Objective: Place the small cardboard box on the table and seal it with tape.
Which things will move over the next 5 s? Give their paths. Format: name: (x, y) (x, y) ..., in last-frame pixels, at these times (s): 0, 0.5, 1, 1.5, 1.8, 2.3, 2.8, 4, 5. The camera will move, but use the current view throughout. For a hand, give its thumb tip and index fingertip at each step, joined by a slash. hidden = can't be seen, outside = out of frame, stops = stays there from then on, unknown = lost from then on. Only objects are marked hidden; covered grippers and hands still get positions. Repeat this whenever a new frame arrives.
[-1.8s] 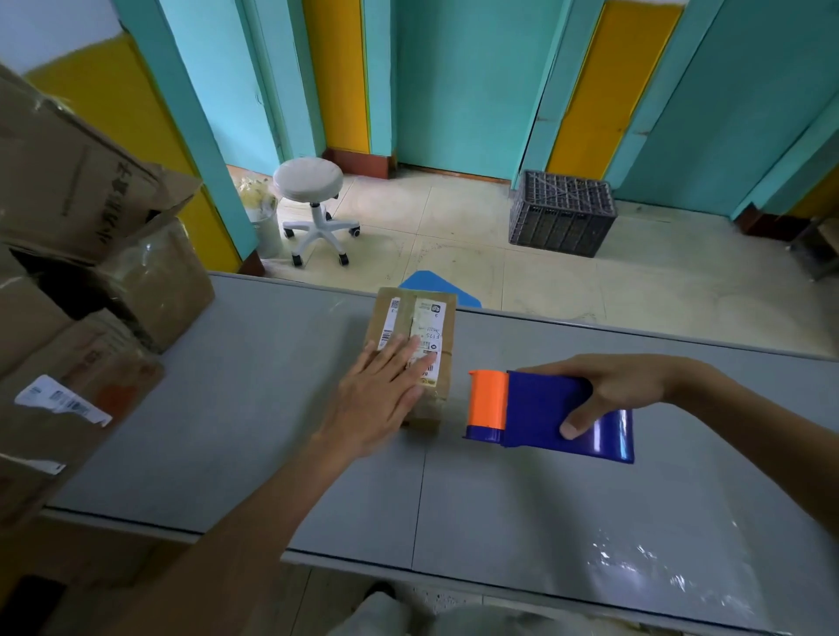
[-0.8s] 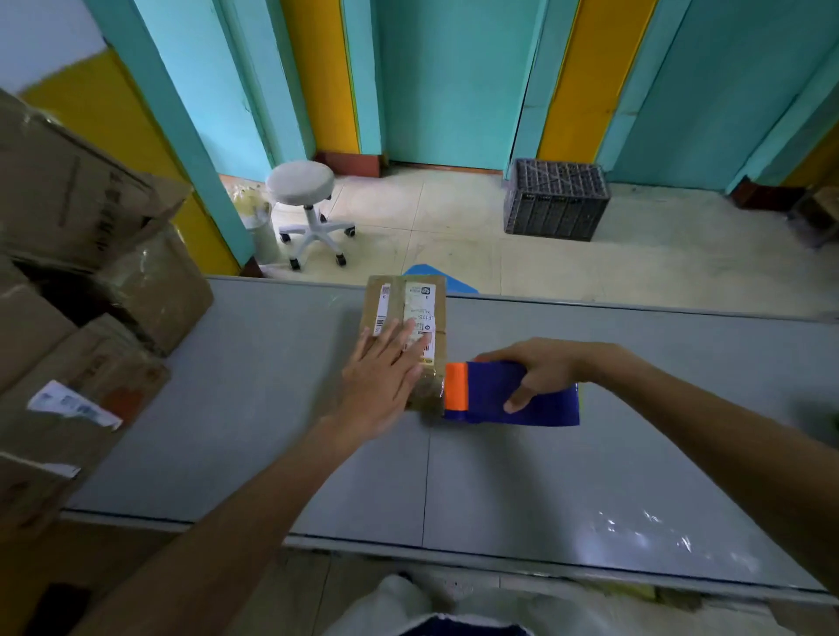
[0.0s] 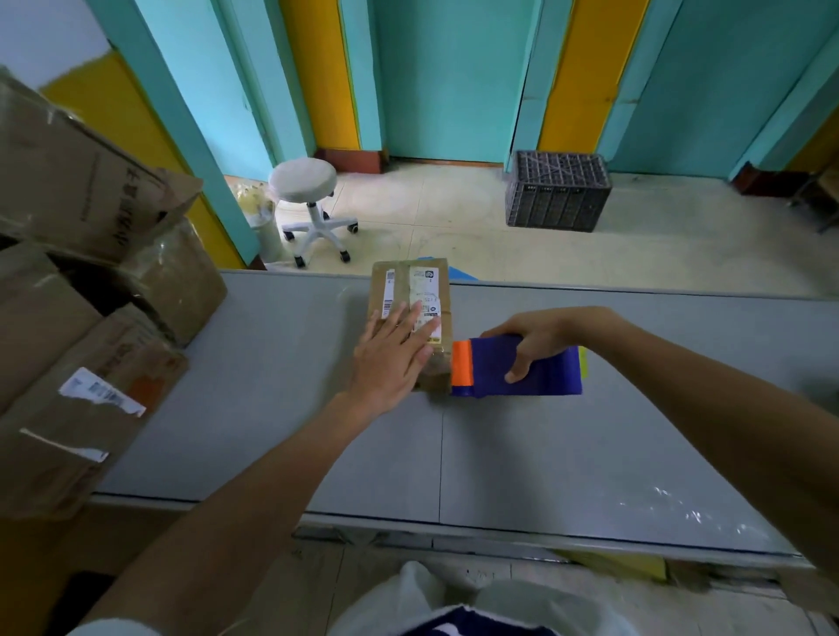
small cardboard box with white labels: (410, 321) (405, 322) (408, 320) (415, 320) (415, 321) (411, 321) (409, 321) (388, 337) (382, 338)
blue and orange tape dispenser: (516, 367) (508, 381) (513, 362) (529, 363) (534, 347) (506, 299) (481, 294) (482, 320) (502, 349)
left hand: (432, 342)/(436, 310) (427, 341)/(432, 310) (431, 338)/(434, 311) (459, 359)/(441, 311) (450, 359)/(448, 310) (456, 335)/(432, 272) (371, 359)/(355, 308) (365, 380)/(355, 336) (374, 381)/(355, 317)
right hand: (506, 376)/(481, 345) (499, 391)/(481, 366) (506, 374)/(475, 339) (515, 372)/(502, 324) (527, 357)/(526, 303) (500, 317)/(521, 247) (445, 338)/(491, 257) (461, 338)/(497, 273) (395, 301)/(431, 264)

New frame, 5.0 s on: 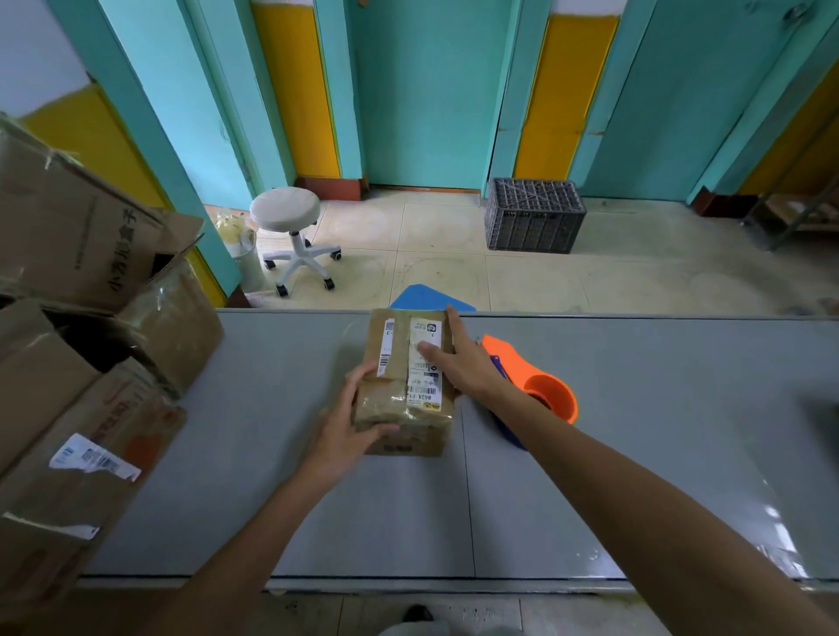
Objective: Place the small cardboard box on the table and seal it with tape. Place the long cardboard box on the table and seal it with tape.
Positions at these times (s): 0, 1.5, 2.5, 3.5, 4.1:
small cardboard box with white labels: (408, 380) outside hidden hidden hidden
long brown cardboard box: (37, 370) hidden outside outside (375, 430)
left hand: (402, 427)/(381, 360) outside outside unknown
right hand: (419, 341)/(451, 301) outside (45, 377)/(24, 287) outside (442, 365)/(446, 348)

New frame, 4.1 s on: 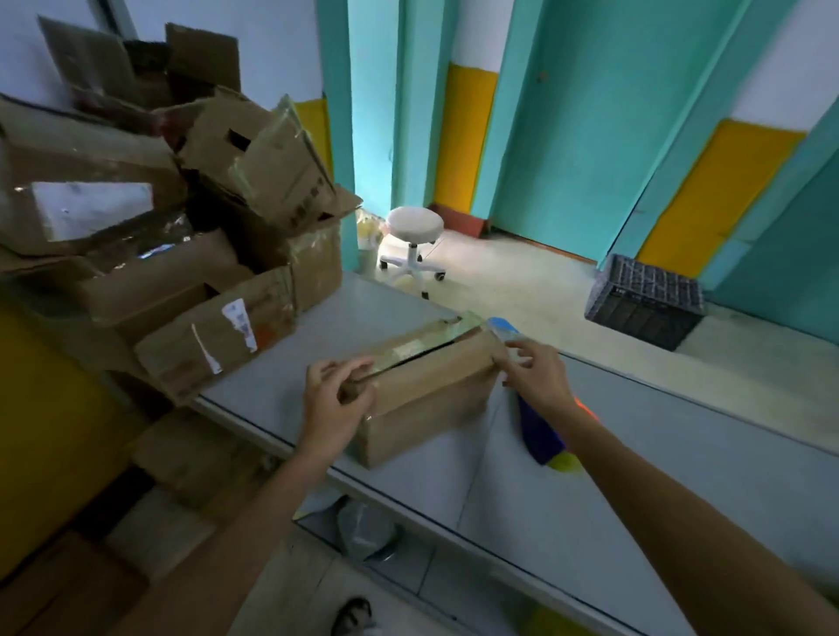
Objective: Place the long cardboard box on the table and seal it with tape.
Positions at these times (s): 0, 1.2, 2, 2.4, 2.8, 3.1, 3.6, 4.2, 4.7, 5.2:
blue and orange tape dispenser: (551, 430) (555, 413) (582, 357) (493, 299) (450, 300) (436, 309) (461, 297) (505, 291) (533, 303) (507, 324)
long brown cardboard box: (422, 387) (445, 360) (454, 366) (475, 392) stops
left hand: (375, 381)/(374, 355) (394, 321)/(404, 305) (402, 324)/(415, 309) (419, 272)/(432, 259) (399, 251)/(410, 273) (393, 275)/(394, 287) (415, 282)/(424, 294) (394, 271)/(394, 275) (374, 286)/(373, 295) (386, 342)/(385, 349)
right hand: (492, 353)/(501, 345) (528, 421)/(568, 406) (563, 374)/(575, 328) (495, 324)/(481, 273) (447, 316)/(431, 275) (435, 323)/(414, 279) (460, 305)/(438, 269) (523, 302)/(480, 267) (544, 307)/(503, 297) (505, 319)/(481, 320)

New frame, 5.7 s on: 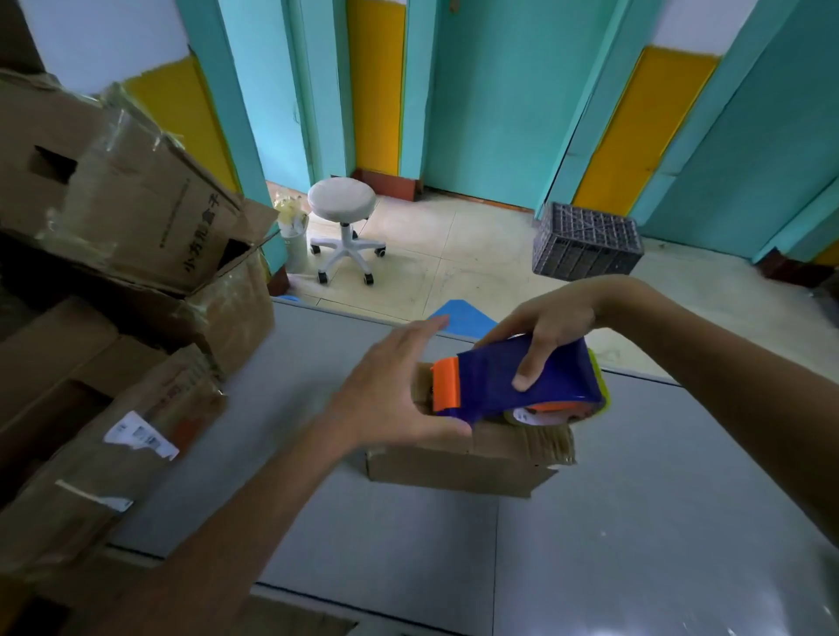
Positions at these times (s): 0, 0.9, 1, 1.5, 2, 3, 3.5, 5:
blue and orange tape dispenser: (518, 382) (534, 374) (533, 376) (534, 377) (528, 378) (583, 391) (706, 434) (632, 449)
long brown cardboard box: (469, 439) (470, 428) (469, 429) (470, 429) (470, 430) (455, 421) (472, 421) (467, 416)
left hand: (469, 423)/(452, 312) (528, 399)/(493, 320) (531, 401)/(490, 324) (531, 395)/(488, 330) (530, 407)/(485, 337) (433, 450)/(429, 346) (450, 455)/(435, 355) (446, 449)/(430, 351)
right hand: (513, 388)/(475, 363) (509, 409)/(483, 333) (503, 404)/(484, 325) (496, 371)/(505, 368) (530, 401)/(501, 385) (606, 398)/(550, 380) (743, 451)/(658, 416) (622, 466)/(576, 416)

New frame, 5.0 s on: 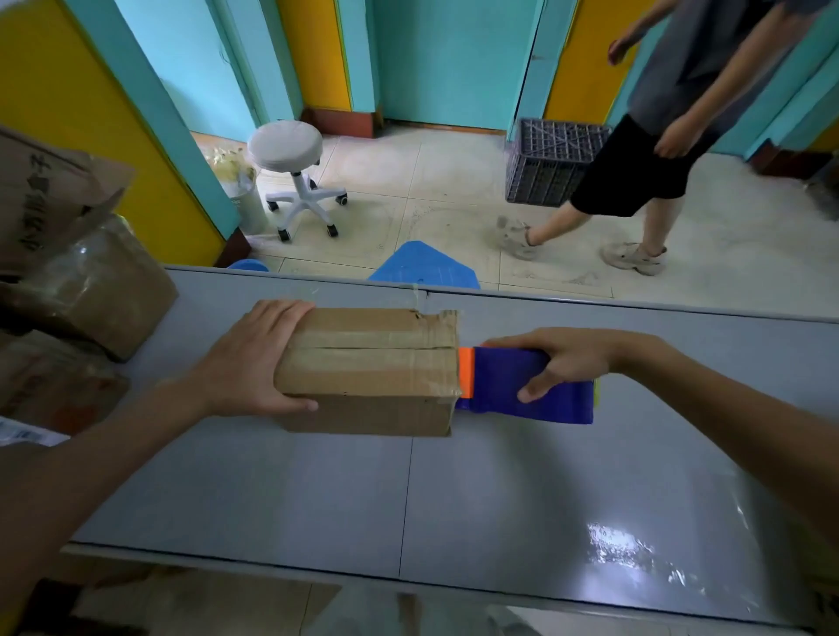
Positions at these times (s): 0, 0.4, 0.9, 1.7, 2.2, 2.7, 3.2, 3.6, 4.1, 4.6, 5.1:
blue and orange tape dispenser: (527, 383) (578, 365) (569, 350) (558, 386) (474, 422) (594, 445) (564, 411) (563, 407) (600, 407) (648, 404) (576, 414)
long brown cardboard box: (367, 368) (374, 351) (380, 341) (429, 341) (429, 341) (429, 341) (429, 341) (429, 341) (428, 340) (423, 341) (433, 341)
left hand: (322, 409)/(313, 306) (288, 358)/(348, 288) (481, 379)/(417, 325) (435, 371)/(450, 324) (373, 366)/(385, 379) (377, 403)/(385, 414) (375, 402)/(387, 417) (361, 411)/(326, 397) (435, 370)/(440, 339) (432, 369)/(434, 339) (441, 367)/(443, 336)
right hand: (513, 403)/(474, 356) (565, 380)/(533, 320) (556, 361)/(533, 292) (575, 417)/(508, 330) (492, 453)/(429, 379) (626, 484)/(531, 406) (582, 431)/(511, 397) (574, 427)/(508, 393) (625, 429)/(539, 391) (666, 428)/(585, 386) (571, 434)/(519, 395)

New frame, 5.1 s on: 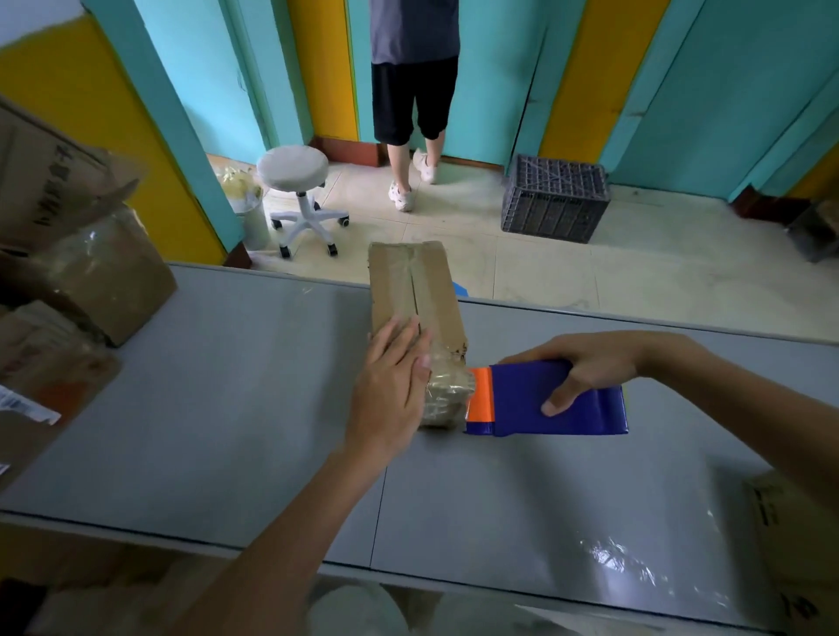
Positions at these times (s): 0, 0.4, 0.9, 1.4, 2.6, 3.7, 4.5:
blue and orange tape dispenser: (545, 397) (542, 394) (555, 357) (570, 351) (585, 342) (554, 347) (556, 336)
left hand: (421, 347)/(426, 324) (422, 349)/(426, 324) (456, 379)/(449, 313) (488, 416)/(477, 348) (532, 402)/(498, 321) (429, 427)/(401, 358) (478, 381)/(407, 336)
right hand: (539, 414)/(494, 381) (526, 409)/(480, 363) (544, 368)/(516, 313) (558, 362)/(536, 303) (567, 351)/(570, 278) (542, 355)/(539, 291) (541, 343)/(538, 282)

